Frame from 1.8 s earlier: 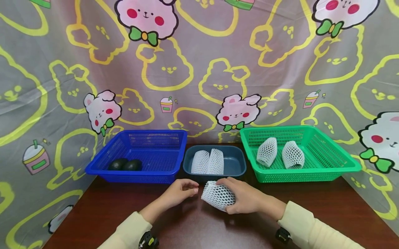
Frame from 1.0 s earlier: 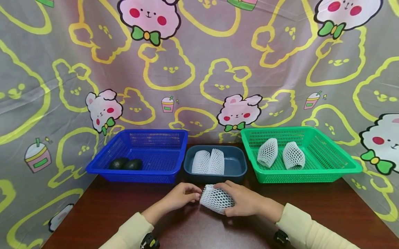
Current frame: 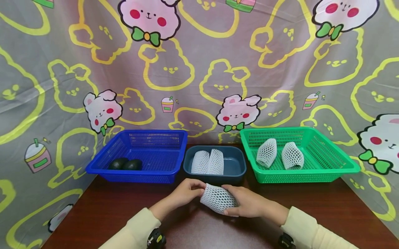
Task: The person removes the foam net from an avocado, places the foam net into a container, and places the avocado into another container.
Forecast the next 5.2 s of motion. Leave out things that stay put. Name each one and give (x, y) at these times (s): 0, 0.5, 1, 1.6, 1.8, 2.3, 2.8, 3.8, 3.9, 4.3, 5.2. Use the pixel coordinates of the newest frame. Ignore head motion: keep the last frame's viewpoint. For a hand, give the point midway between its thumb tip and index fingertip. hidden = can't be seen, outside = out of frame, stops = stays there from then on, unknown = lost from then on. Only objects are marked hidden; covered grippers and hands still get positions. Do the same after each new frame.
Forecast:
dark green avocado: (220, 200) (220, 199) (220, 200) (219, 201) (219, 201) (216, 200) (214, 199) (208, 199) (207, 199) (206, 199) (198, 193)
white foam net: (218, 199) (220, 199) (221, 200) (222, 201) (222, 201) (222, 201) (224, 201) (225, 202) (225, 202) (228, 202) (237, 188)
left hand: (206, 191) (209, 193) (213, 196) (214, 201) (215, 201) (212, 201) (207, 196) (203, 197) (203, 197) (202, 197) (192, 191)
right hand: (221, 199) (223, 201) (224, 202) (225, 204) (225, 204) (227, 203) (229, 201) (225, 201) (225, 201) (230, 203) (243, 189)

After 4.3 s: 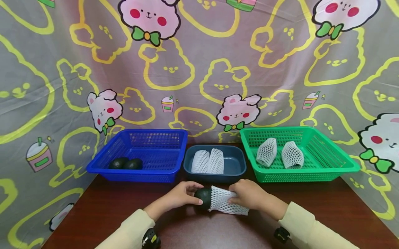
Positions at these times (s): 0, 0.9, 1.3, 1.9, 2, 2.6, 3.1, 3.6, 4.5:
dark green avocado: (206, 198) (198, 192) (197, 192) (196, 193) (196, 192) (196, 192) (196, 193) (195, 192) (191, 185)
white foam net: (228, 201) (237, 187) (234, 165) (227, 152) (228, 153) (226, 159) stops
left hand: (202, 196) (192, 190) (191, 191) (191, 191) (191, 191) (191, 191) (190, 192) (190, 191) (185, 183)
right hand: (230, 202) (242, 188) (239, 167) (232, 152) (232, 153) (229, 163) (230, 165) (233, 160) (226, 156)

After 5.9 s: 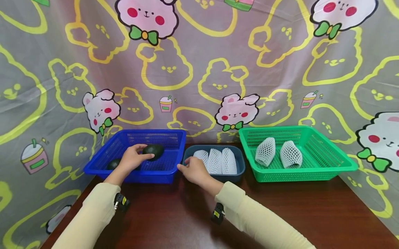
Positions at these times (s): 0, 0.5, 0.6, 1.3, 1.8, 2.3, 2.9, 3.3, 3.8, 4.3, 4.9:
dark green avocado: (153, 151) (148, 154) (148, 154) (150, 159) stops
left hand: (150, 151) (148, 153) (148, 153) (148, 158) (148, 160) (149, 161) (149, 156) (150, 153) (155, 151) (177, 152) (214, 163)
right hand: (181, 165) (175, 168) (174, 169) (174, 168) (175, 167) (175, 167) (182, 161) (193, 154) (212, 149) (240, 144) (267, 138)

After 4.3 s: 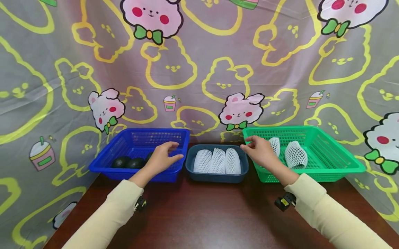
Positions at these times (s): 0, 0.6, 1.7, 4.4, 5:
dark green avocado: (296, 156) hidden (295, 156) (297, 149) (293, 140)
white foam net: (296, 155) (296, 155) (293, 155) (295, 149) (292, 140)
left hand: (180, 151) (217, 163) (255, 169) stops
right hand: (244, 144) (271, 138) (296, 142) (298, 151) (295, 143)

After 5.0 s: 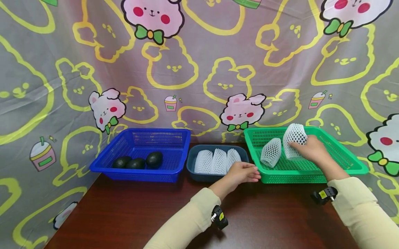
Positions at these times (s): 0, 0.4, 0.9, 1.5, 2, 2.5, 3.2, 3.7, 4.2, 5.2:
dark green avocado: (295, 141) (286, 140) (272, 145) (253, 163) (241, 179) (232, 190) (225, 197) stops
white foam net: (295, 141) (285, 139) (272, 145) (252, 162) (240, 179) (230, 190) (223, 197) (224, 197) stops
left hand: (258, 168) (251, 167) (237, 167) (220, 172) (211, 178) (205, 183) (205, 188) (206, 191) (209, 192) (213, 197)
right hand: (297, 144) (288, 140) (275, 145) (253, 162) (240, 179) (232, 190) (225, 198) (226, 196) (227, 196) (232, 197)

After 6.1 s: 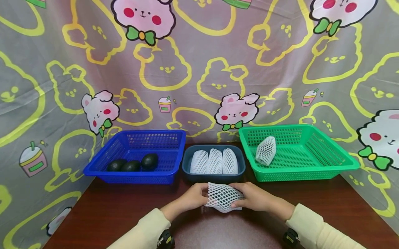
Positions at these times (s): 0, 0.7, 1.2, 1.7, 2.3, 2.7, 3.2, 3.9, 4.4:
dark green avocado: (223, 198) (222, 198) (218, 198) (214, 198) (208, 198) (206, 199) (206, 199) (201, 197) (195, 195)
white foam net: (224, 198) (223, 198) (222, 199) (223, 198) (225, 199) (227, 199) (226, 199) (232, 197) (233, 185)
left hand: (213, 198) (213, 198) (210, 199) (207, 198) (205, 198) (202, 200) (203, 200) (198, 198) (191, 195)
right hand: (228, 197) (227, 197) (227, 200) (229, 199) (233, 198) (234, 199) (228, 198) (236, 197) (241, 186)

